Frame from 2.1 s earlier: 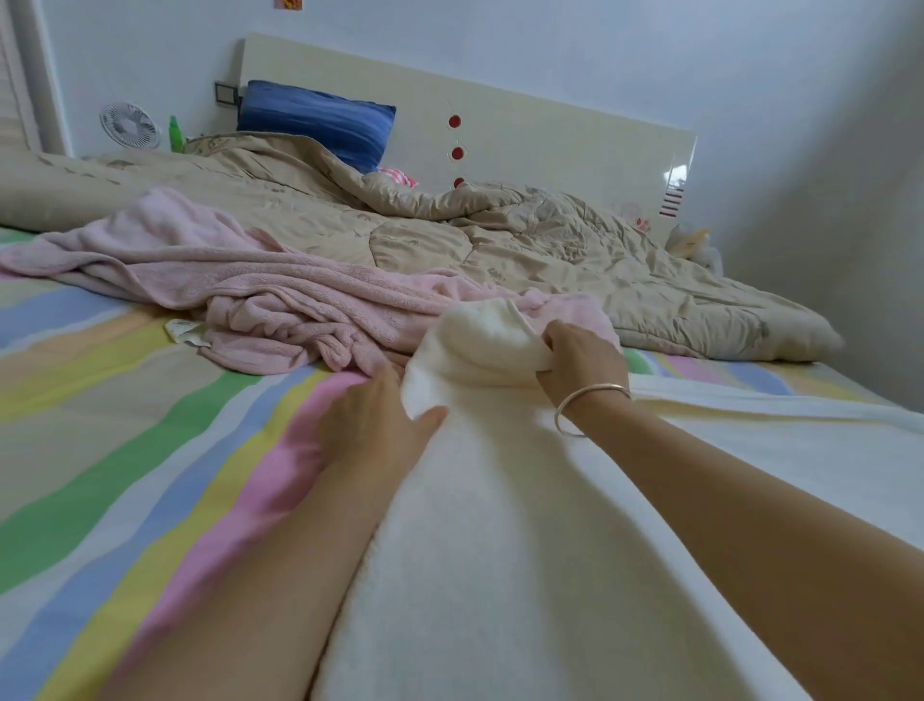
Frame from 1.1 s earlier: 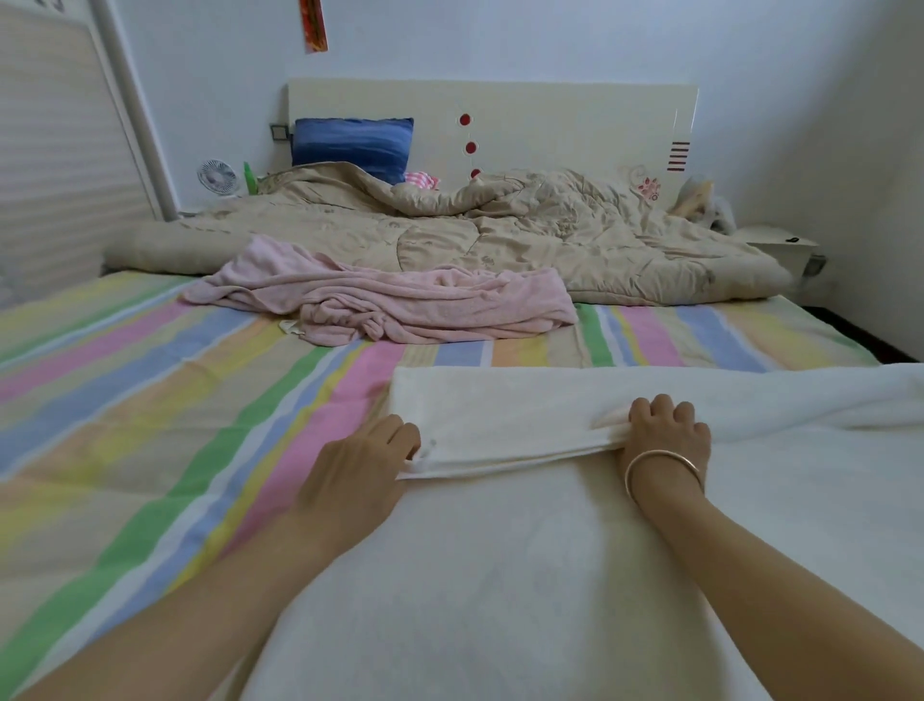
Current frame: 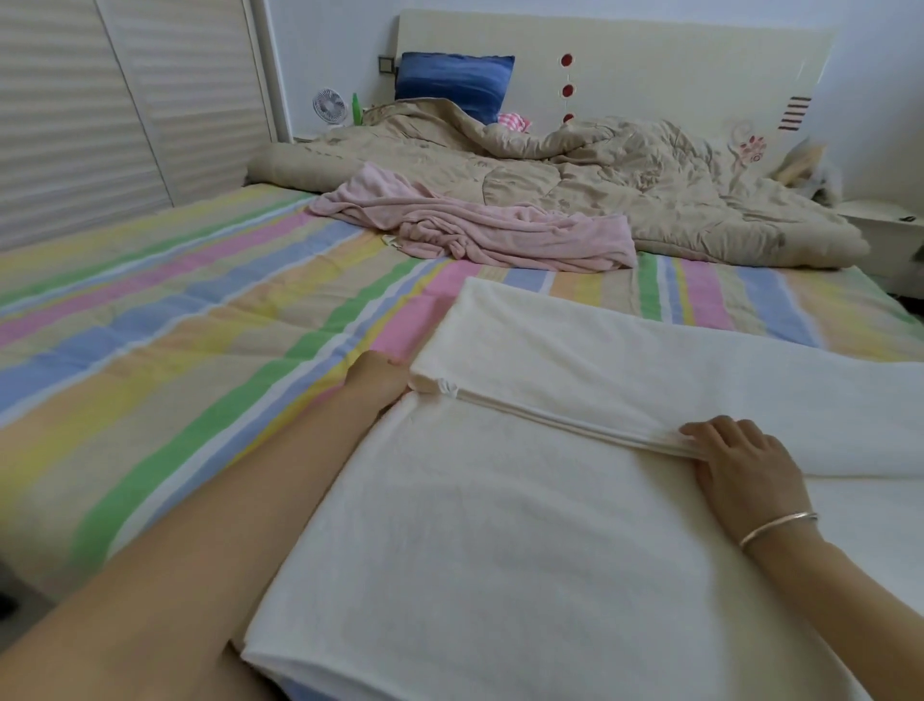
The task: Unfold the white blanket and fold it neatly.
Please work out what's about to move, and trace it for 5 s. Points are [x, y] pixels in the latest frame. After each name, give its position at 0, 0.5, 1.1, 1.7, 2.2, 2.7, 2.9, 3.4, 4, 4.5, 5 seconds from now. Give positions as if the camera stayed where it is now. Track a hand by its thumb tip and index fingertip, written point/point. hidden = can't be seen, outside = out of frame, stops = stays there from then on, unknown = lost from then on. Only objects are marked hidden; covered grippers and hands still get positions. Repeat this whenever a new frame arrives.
white blanket: [621, 491] [632, 490] [724, 557] [693, 462] [763, 490] [821, 526] [821, 528] [865, 542] [851, 548] [869, 558] [861, 560]
left hand: [403, 367]/[401, 377] [415, 378]/[404, 373] [778, 488]/[809, 507] [779, 482]/[781, 450] [809, 430]/[814, 437] [830, 505]/[830, 470] [754, 493]/[801, 450] [837, 470]/[858, 460] [811, 514]/[836, 512] [847, 538]/[857, 524] [911, 561]/[871, 528]
right hand: [714, 461]/[699, 439] [724, 483]/[708, 464] outside outside/[915, 416] outside outside outside outside outside outside outside

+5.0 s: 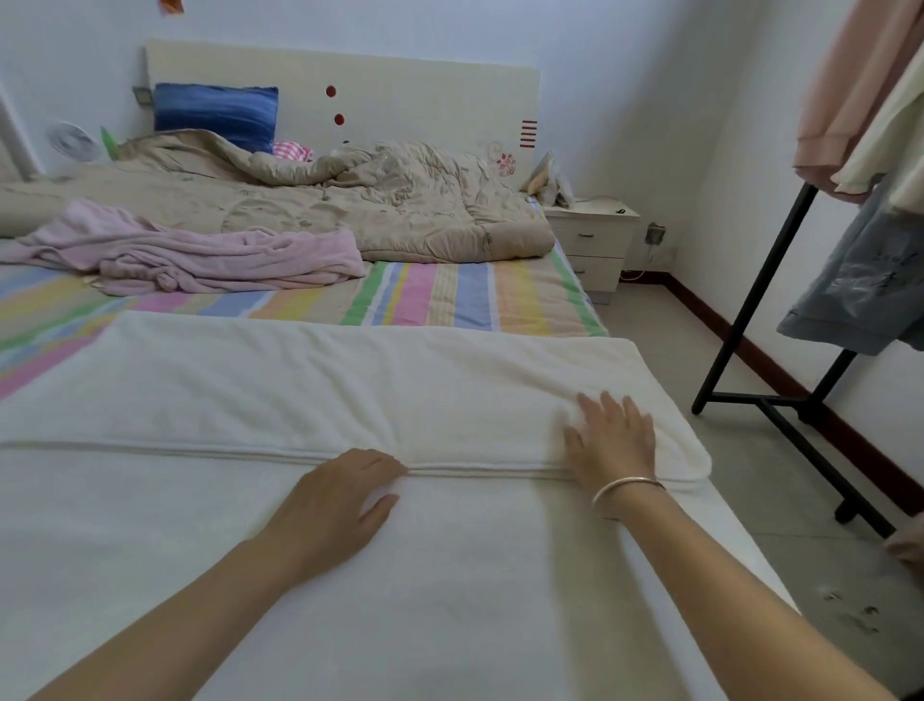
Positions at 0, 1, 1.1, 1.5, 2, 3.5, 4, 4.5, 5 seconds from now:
white blanket: [404, 499] [290, 539] [291, 545] [303, 506] [304, 411] [326, 386] [374, 410] [442, 419] [460, 411]
left hand: [394, 489]/[404, 469] outside outside/[21, 696] outside [22, 328]/[44, 305] [84, 356]/[78, 354] [371, 365]/[385, 355] [455, 356]/[474, 345] [461, 337]/[456, 335]
right hand: [574, 425]/[585, 392] outside outside [342, 556]/[360, 544] [391, 310]/[407, 314] [196, 370]/[248, 357] [487, 399]/[508, 394] [624, 388]/[608, 350] [621, 336]/[621, 329]

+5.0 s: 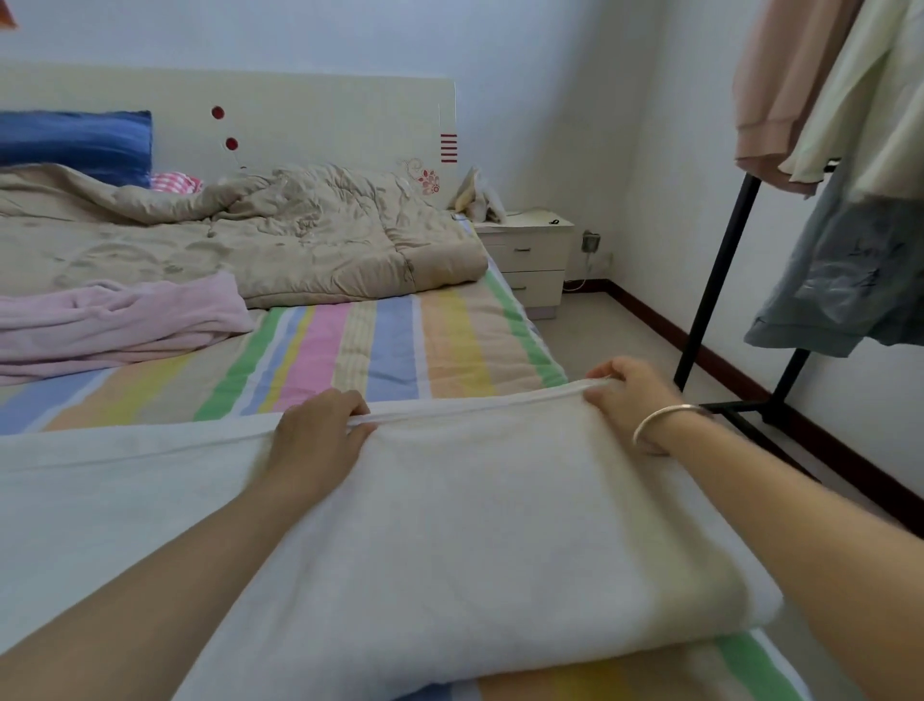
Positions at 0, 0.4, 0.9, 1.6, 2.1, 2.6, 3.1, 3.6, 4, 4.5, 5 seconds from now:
white blanket: [375, 535] [379, 560] [339, 553] [192, 582] outside outside outside outside [15, 615] [31, 599] [152, 513]
left hand: [368, 418]/[362, 415] [397, 441]/[407, 416] [549, 503]/[525, 453] [288, 456]/[352, 464] outside/[36, 572] [146, 520]/[148, 541] [143, 553]/[155, 521] outside outside outside [227, 565]/[249, 503]
right hand: [588, 389]/[586, 380] [597, 427]/[622, 424] [691, 517]/[699, 554] [628, 479]/[660, 475] [118, 699]/[110, 636] outside/[102, 629] outside/[87, 494] [101, 585]/[151, 506] [97, 601]/[144, 519] [87, 614]/[138, 526] [331, 420]/[291, 448]

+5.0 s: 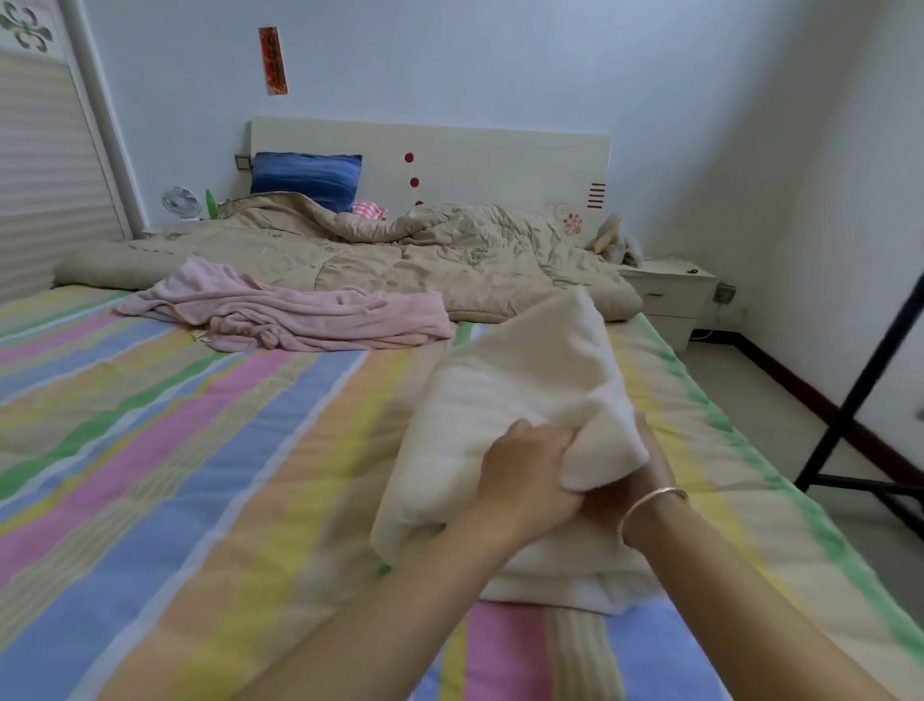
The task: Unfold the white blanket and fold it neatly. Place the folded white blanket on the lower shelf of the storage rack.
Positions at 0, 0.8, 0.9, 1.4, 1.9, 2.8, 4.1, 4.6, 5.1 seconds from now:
white blanket: [513, 441] [531, 473] [539, 468] [565, 482] [575, 500] [532, 569] [462, 609] outside hidden
left hand: [583, 474]/[582, 445] [422, 519]/[411, 466] [452, 510]/[425, 455] [455, 513]/[448, 472] [393, 404]/[415, 418] [462, 474]/[439, 430] [361, 561]/[358, 574] outside unknown
right hand: [618, 408]/[582, 421] [578, 406]/[582, 414] [595, 372]/[586, 380] [634, 447]/[626, 468] [575, 472]/[566, 480] [475, 469]/[469, 439] [571, 528]/[626, 559] outside/[209, 679] outside

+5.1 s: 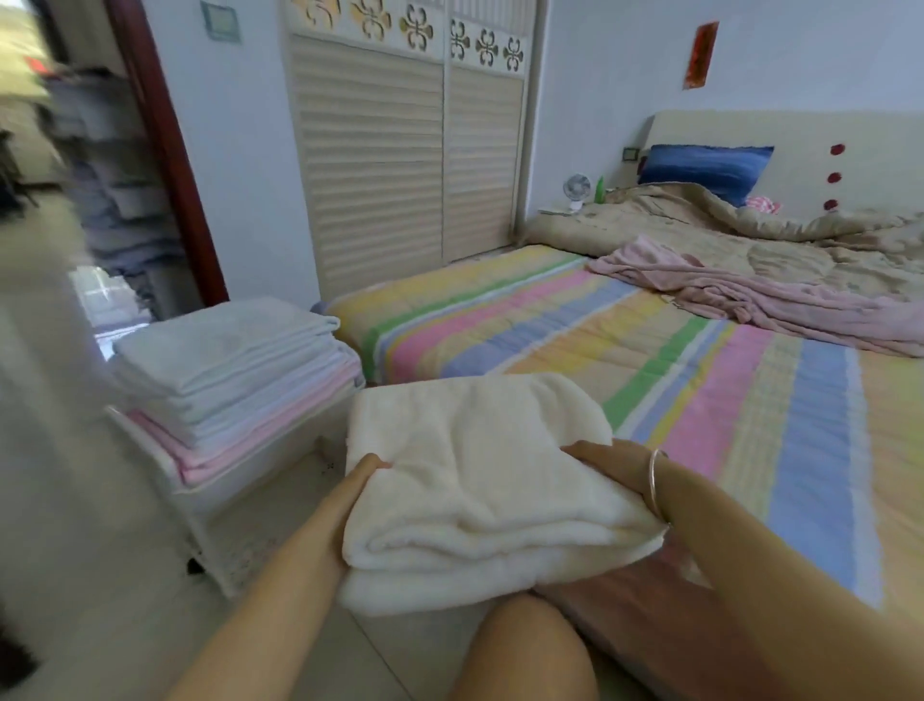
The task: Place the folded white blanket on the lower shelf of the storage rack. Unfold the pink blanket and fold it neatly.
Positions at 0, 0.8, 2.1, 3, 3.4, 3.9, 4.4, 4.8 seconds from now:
white blanket: [484, 484] [334, 494] [308, 518] [293, 512] [292, 514] [288, 531] [288, 531] hidden
left hand: [377, 467]/[401, 481] [280, 523]/[283, 542] [262, 538]/[227, 544] [289, 525]/[266, 512] [287, 532]/[267, 516] [345, 494]/[356, 486] [613, 372]/[630, 363] [784, 398]/[799, 384]
right hand: [554, 441]/[577, 455] [373, 471]/[378, 458] [345, 484]/[358, 473] [294, 512]/[294, 494] [294, 516]/[296, 494] [394, 498]/[388, 483] [777, 430]/[765, 406] outside/[917, 453]

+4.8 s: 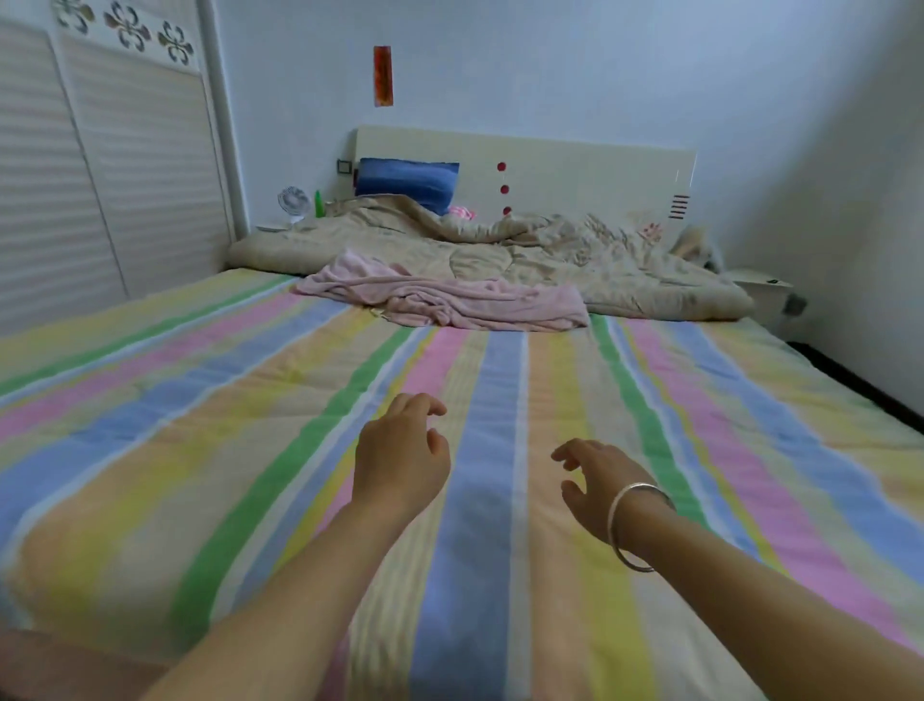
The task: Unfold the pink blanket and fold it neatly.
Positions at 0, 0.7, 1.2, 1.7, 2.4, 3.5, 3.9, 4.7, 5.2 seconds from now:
pink blanket: [445, 298] [445, 298] [445, 298] [438, 302] [434, 322] [396, 386] [352, 382] [376, 381] [554, 401]
left hand: [426, 429]/[440, 407] [399, 375]/[408, 364] [377, 353]/[383, 342] [375, 345]/[381, 340] [435, 373]/[417, 371] [363, 419]/[366, 413] [230, 386]/[234, 380] [411, 425]/[430, 400] [638, 436]/[639, 421]
right hand: [562, 472]/[549, 445] [491, 393]/[488, 375] [424, 330]/[428, 325] [411, 326]/[414, 317] [437, 400]/[464, 419] [404, 398]/[407, 370] [576, 356]/[591, 351] [471, 391]/[468, 365] [866, 472]/[909, 469]

